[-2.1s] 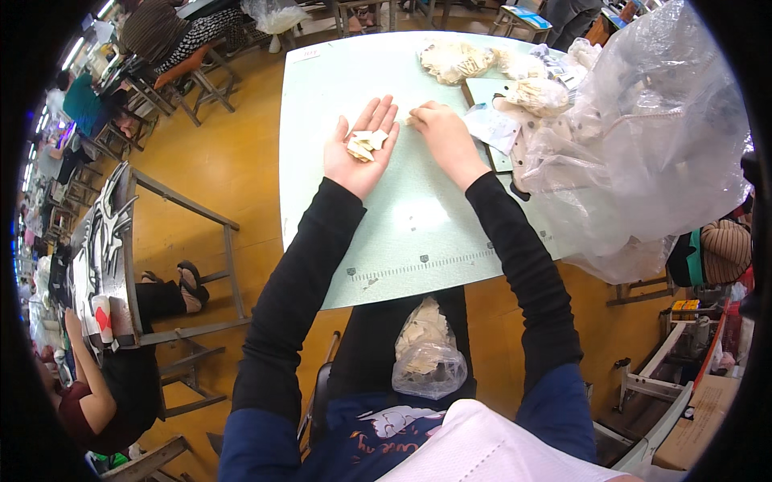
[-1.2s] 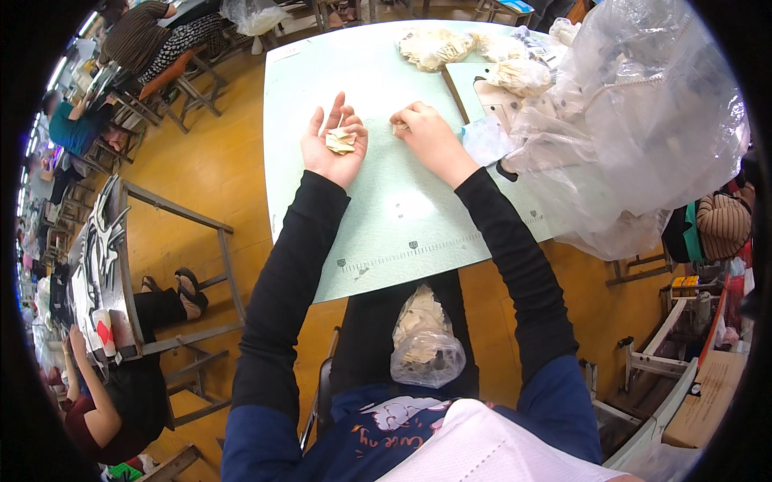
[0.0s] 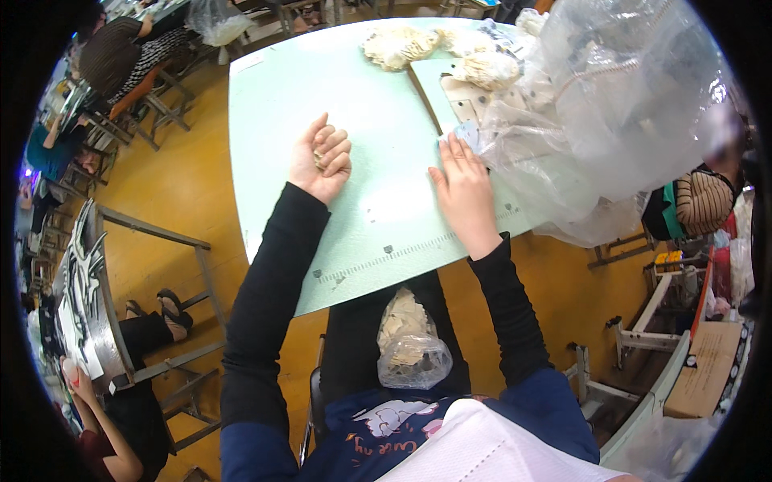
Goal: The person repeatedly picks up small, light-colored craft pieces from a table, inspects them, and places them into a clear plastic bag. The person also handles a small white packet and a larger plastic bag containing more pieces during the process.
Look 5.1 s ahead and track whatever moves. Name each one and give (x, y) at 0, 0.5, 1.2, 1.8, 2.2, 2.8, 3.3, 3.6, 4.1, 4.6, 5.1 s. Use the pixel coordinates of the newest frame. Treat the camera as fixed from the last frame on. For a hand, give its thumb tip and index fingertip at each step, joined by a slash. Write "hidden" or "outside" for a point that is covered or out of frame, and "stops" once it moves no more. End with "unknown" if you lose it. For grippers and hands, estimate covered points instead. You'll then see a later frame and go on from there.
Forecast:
handful of cream craft pieces: (322, 158) (338, 157) (366, 170) (426, 195) (507, 189) (519, 176) (519, 180) (509, 188) (461, 143) (471, 103) (460, 103)
small white and blue packet: (464, 135) (462, 142) (460, 150) (460, 150) (460, 150) (460, 150) (460, 150) (460, 150) (456, 166) (450, 98) (444, 111)
left hand: (321, 116)/(312, 145) (325, 120)/(347, 123) (342, 132)/(391, 127) (395, 146)/(409, 145) (395, 151)/(407, 154) (394, 153)/(405, 155) (396, 154)/(406, 153) (396, 154)/(407, 154) (437, 172)/(442, 153) (441, 102)/(433, 90) (435, 103)/(426, 88)
right hand: (432, 165)/(443, 139) (426, 138)/(454, 108) (363, 180)/(371, 154) (430, 199)/(428, 180) (505, 191)/(502, 176) (521, 178)/(523, 171) (518, 185)/(522, 176) (504, 193)/(503, 175) (457, 148)/(453, 128) (467, 108)/(469, 87) (458, 110)/(453, 93)

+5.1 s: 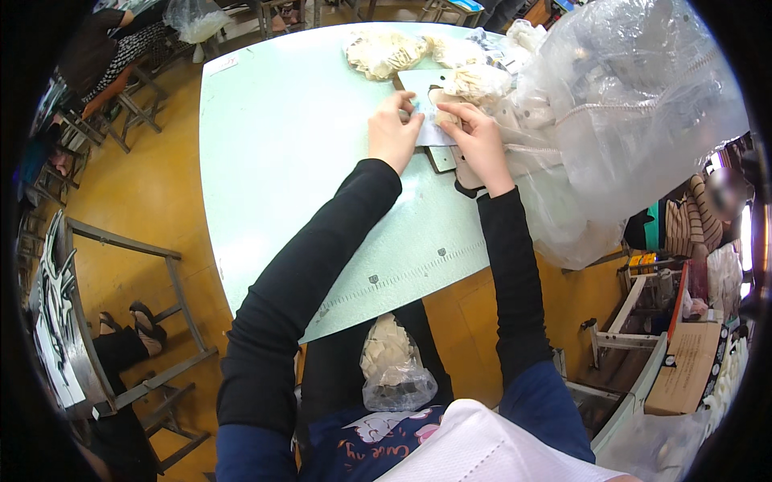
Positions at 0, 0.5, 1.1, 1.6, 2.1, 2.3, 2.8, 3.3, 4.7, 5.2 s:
small clear plastic bag: (396, 369) (396, 369) (396, 369) (391, 378) (465, 363) (471, 293) (412, 168) (378, 172) (395, 145) (428, 143)
pile of cream craft pieces: (390, 352) (390, 352) (390, 352) (386, 358) (411, 333) (427, 315) (431, 163) (379, 168) (370, 187) (373, 197)
left hand: (421, 116)/(411, 99) (419, 112)/(405, 96) (390, 123)/(374, 98) (369, 383)/(369, 369) (481, 372)/(518, 341) (481, 199)/(524, 182) (332, 111)/(362, 109) (318, 130)/(325, 113) (331, 132)/(327, 119) (340, 135)/(327, 119)
right hand: (445, 124)/(440, 105) (437, 127)/(441, 95) (411, 378)/(405, 346) (420, 375)/(408, 358) (518, 295)/(466, 293) (465, 258)/(418, 256) (454, 157)/(472, 132) (376, 128)/(398, 123) (392, 55)/(408, 47) (443, 79)/(453, 74)

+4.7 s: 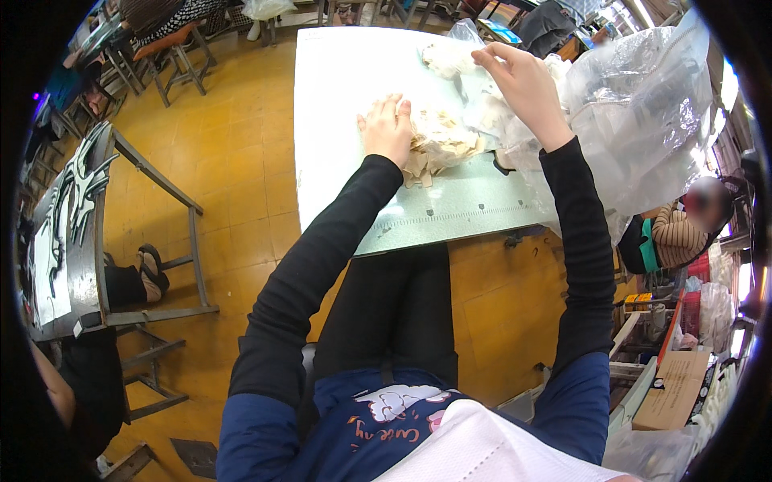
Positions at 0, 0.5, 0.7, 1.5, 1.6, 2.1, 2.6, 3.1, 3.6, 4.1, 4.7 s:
small clear plastic bag: (464, 114) (489, 118) (503, 118) (531, 284) (507, 298) (458, 291) (455, 272) (445, 271) (469, 258) stops
few cream craft pieces: hidden hidden hidden hidden hidden hidden hidden hidden hidden (453, 202) (437, 257)
left hand: (407, 104)/(400, 97) (412, 109)/(399, 97) (409, 107)/(396, 97) (472, 268)/(480, 243) (461, 278)/(466, 263) (417, 283)/(413, 273) (392, 286)/(404, 248) (405, 291)/(407, 252) (425, 271)/(427, 246) (433, 244)/(427, 215) (427, 259)/(430, 245)
right hand: (475, 55)/(481, 54) (504, 77)/(507, 78) (516, 86)/(521, 86) (592, 244)/(580, 228) (558, 254)/(561, 239) (454, 290)/(451, 276) (458, 273)/(451, 246) (429, 285)/(434, 253) (443, 203)/(446, 175) (442, 213)/(442, 202) (439, 265)/(444, 249)

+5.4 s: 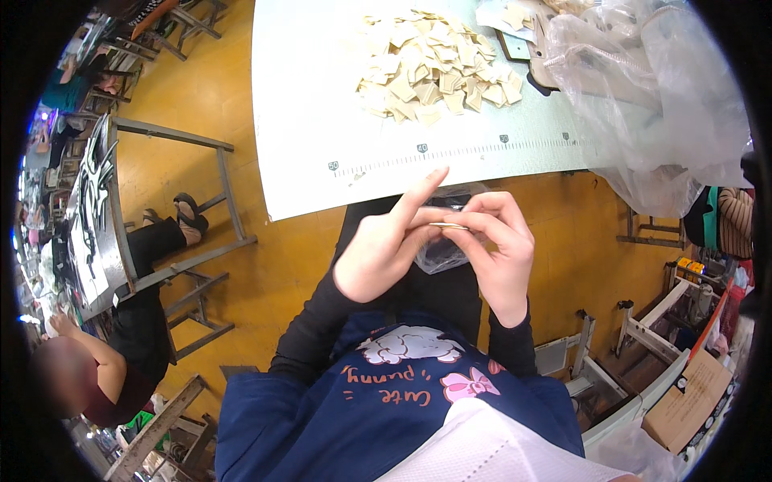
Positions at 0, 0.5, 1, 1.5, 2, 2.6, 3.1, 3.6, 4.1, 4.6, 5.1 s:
small bunch of cream craft pieces: hidden (374, 77) (343, 60) (399, 187) (386, 101) (402, 140) (391, 179) (403, 218) (399, 213) (426, 227) (433, 224)
left hand: (427, 228)/(438, 170) (396, 92)/(393, 60) (342, 69)/(340, 60) (394, 163)/(403, 156) (378, 109)/(387, 94) (386, 137)/(398, 124) (383, 178)/(391, 161) (414, 221)/(412, 201) (397, 209)/(405, 203) (426, 224)/(435, 212) (426, 225)/(437, 209)
right hand: (445, 234)/(451, 218) (464, 233)/(470, 207) (465, 228)/(467, 208) (404, 220)/(419, 166) (412, 133)/(415, 108) (417, 153)/(408, 115) (428, 180)/(430, 168) (427, 213)/(435, 209) (467, 214)/(465, 192) (447, 224)/(451, 209) (444, 239)/(451, 215)

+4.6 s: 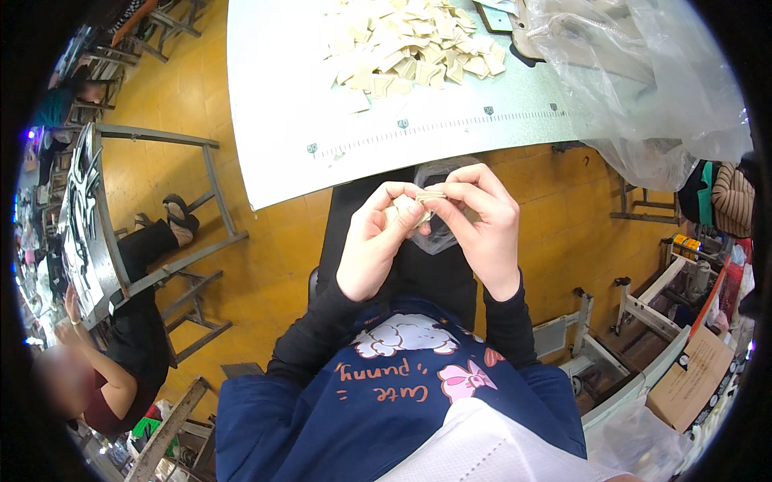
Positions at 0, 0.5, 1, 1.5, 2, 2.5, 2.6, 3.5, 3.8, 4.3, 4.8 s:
small bunch of cream craft pieces: (413, 207) (420, 204) (408, 206) (411, 214) (404, 222) (433, 211) hidden hidden hidden hidden hidden
small bunch of cream craft pieces: hidden hidden hidden hidden hidden hidden hidden hidden (479, 67) (454, 69) (415, 108)
left hand: (413, 203)/(421, 191) (413, 205)/(424, 188) (405, 200)/(421, 182) (404, 194)/(424, 200) (396, 208)/(412, 165) (413, 186)/(448, 164) (454, 216)/(460, 187) (417, 218)/(418, 191) (427, 202)/(437, 179) (400, 77)/(454, 92) (399, 93)/(421, 81)
right hand: (435, 203)/(438, 187) (432, 218)/(438, 193) (462, 199)/(461, 195) (446, 208)/(448, 198) (430, 239)/(439, 197) (443, 220)/(442, 198) (478, 205)/(479, 185) (468, 75)/(488, 38) (470, 72)/(481, 58) (460, 82)/(460, 65) (439, 116)/(428, 79)

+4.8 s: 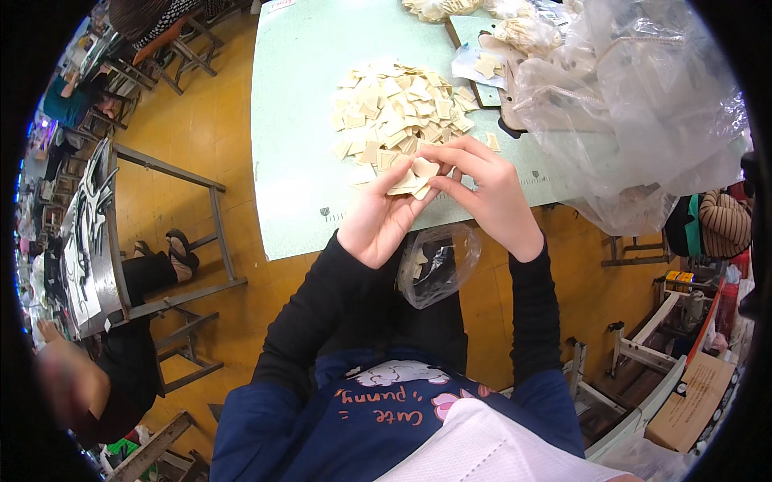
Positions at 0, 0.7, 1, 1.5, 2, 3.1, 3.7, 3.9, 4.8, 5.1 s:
small bunch of cream craft pieces: (414, 178) (406, 255) (398, 252) (408, 261) (401, 260) hidden hidden hidden hidden hidden
small bunch of cream craft pieces: hidden hidden hidden hidden hidden (373, 154) (349, 136) (385, 156) (438, 263) (439, 266)
left hand: (401, 164)/(420, 152) (410, 246)/(417, 208) (389, 233)/(405, 205) (405, 241)/(426, 210) (371, 223)/(424, 209) (376, 160)/(367, 143) (341, 140)/(340, 125) (378, 154)/(375, 138) (428, 261)/(435, 244) (426, 268)/(431, 257)
right hand: (434, 186)/(426, 154) (447, 243)/(444, 231) (463, 253)/(462, 242) (449, 260)/(451, 250) (448, 269)/(452, 249) (448, 248)/(451, 222) (438, 226)/(439, 202) (405, 173)/(405, 145) (460, 278)/(463, 257) (448, 272)/(450, 254)

